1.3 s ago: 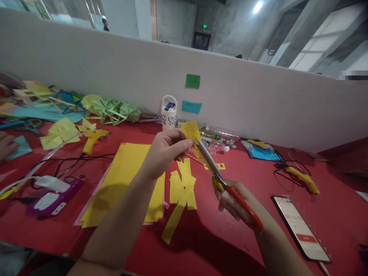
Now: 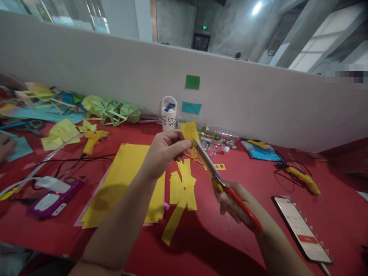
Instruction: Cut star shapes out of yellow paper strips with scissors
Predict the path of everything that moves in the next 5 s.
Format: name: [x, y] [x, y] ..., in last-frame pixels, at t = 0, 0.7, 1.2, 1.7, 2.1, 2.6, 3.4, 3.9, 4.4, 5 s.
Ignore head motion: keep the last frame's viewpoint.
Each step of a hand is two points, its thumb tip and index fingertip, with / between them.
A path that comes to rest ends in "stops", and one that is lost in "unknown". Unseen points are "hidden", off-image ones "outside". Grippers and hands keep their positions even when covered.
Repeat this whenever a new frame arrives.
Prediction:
yellow paper strip with star cutouts: [193, 136] [196, 142] [201, 143] [200, 142] [199, 142] [192, 133] [191, 131] [198, 135] [198, 137] [198, 139]
left hand: [190, 143]/[187, 149] [193, 146]/[187, 153] [196, 148]/[188, 156] [197, 148]/[188, 156] [196, 147]/[191, 153] [196, 141]/[193, 152] [188, 139]/[186, 148] [193, 144]/[195, 151] [191, 147]/[190, 155] [190, 147]/[185, 156]
right hand: [215, 191]/[221, 202] [211, 192]/[220, 202] [216, 194]/[219, 202] [214, 192]/[216, 204] [215, 191]/[217, 203] [211, 190]/[216, 201] [208, 196]/[219, 203] [212, 196]/[221, 203] [208, 198]/[223, 204] [209, 200]/[223, 204]

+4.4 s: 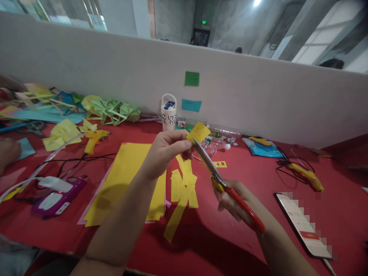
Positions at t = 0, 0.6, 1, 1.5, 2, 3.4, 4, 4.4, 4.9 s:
yellow paper strip with star cutouts: [197, 134] [197, 136] [198, 136] [198, 135] [197, 134] [193, 134] [198, 134] [200, 142] [206, 136]
left hand: [190, 144]/[190, 153] [189, 145]/[184, 154] [189, 145]/[185, 154] [189, 145]/[186, 154] [195, 145]/[187, 157] [193, 145]/[193, 158] [190, 142]/[190, 154] [190, 150]/[184, 161] [201, 150]/[199, 158]

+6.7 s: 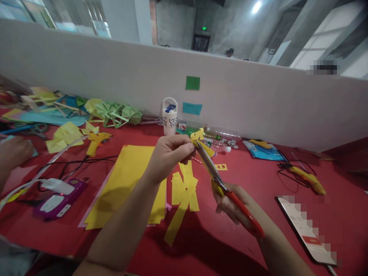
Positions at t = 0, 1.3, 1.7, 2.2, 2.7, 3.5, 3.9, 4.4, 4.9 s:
red-handled scissors: [222, 188] [222, 188] [222, 188] [222, 188] [221, 189] [255, 161] [275, 155] [279, 154] [260, 159]
yellow paper strip with star cutouts: [200, 140] [200, 142] [205, 144] [206, 146] [205, 145] [232, 167] [243, 166] [250, 166] [219, 162]
left hand: [193, 147]/[193, 157] [192, 145]/[189, 151] [196, 147]/[192, 150] [196, 150]/[190, 153] [196, 150]/[190, 152] [224, 170]/[217, 173] [220, 184]/[214, 190] [225, 180]/[224, 181] [228, 170]/[225, 172]
right hand: [210, 197]/[222, 204] [211, 198]/[224, 204] [213, 196]/[223, 204] [211, 200]/[224, 206] [208, 197]/[220, 206] [235, 167]/[245, 175] [253, 166]/[267, 177] [254, 166]/[273, 179] [242, 171]/[247, 175]

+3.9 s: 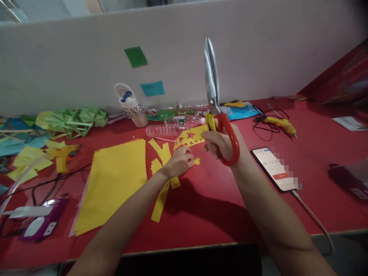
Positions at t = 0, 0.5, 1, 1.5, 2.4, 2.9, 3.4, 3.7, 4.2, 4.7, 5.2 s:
red-handled scissors: [216, 115] [217, 113] [203, 124] [189, 135] [178, 154] [179, 155] [175, 156] [175, 156] [176, 156] [177, 156] [175, 156]
yellow paper strip with star cutouts: [191, 136] [195, 135] [168, 141] [147, 125] [124, 121] [124, 122] [124, 122] [123, 122] [123, 122] [122, 123] [122, 132]
left hand: [193, 159]/[190, 165] [196, 154]/[196, 154] [181, 145]/[181, 148] [161, 132]/[165, 138] [140, 126]/[145, 137] [142, 127]/[146, 138] [140, 127]/[144, 140] [139, 128]/[142, 141] [140, 127]/[143, 141] [140, 128]/[144, 138] [139, 129]/[146, 139]
right hand: [201, 133]/[213, 140] [200, 133]/[215, 140] [189, 142]/[195, 145] [175, 149]/[185, 153] [167, 167]/[177, 170] [167, 167]/[178, 171] [163, 166]/[178, 172] [163, 166]/[180, 173] [165, 165]/[179, 172] [166, 165]/[181, 172] [164, 169]/[179, 172]

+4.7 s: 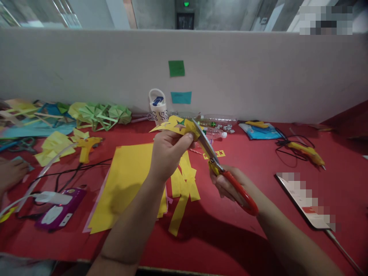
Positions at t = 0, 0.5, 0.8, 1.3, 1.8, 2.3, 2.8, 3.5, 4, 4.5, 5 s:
yellow paper strip with star cutouts: [177, 126] [175, 136] [182, 138] [181, 138] [178, 120] [185, 115] [186, 118] [185, 118] stops
left hand: [192, 134]/[194, 145] [193, 136]/[196, 146] [194, 136]/[197, 145] [194, 136]/[197, 142] [183, 129]/[185, 138] [185, 128]/[186, 134] [181, 130]/[179, 138] stops
right hand: [212, 176]/[216, 185] [215, 180]/[217, 185] [217, 181]/[218, 187] [216, 180]/[216, 188] [210, 179]/[216, 188] [208, 179]/[217, 187] [205, 186]/[214, 190] [204, 187]/[218, 190] [208, 183]/[218, 190] stops

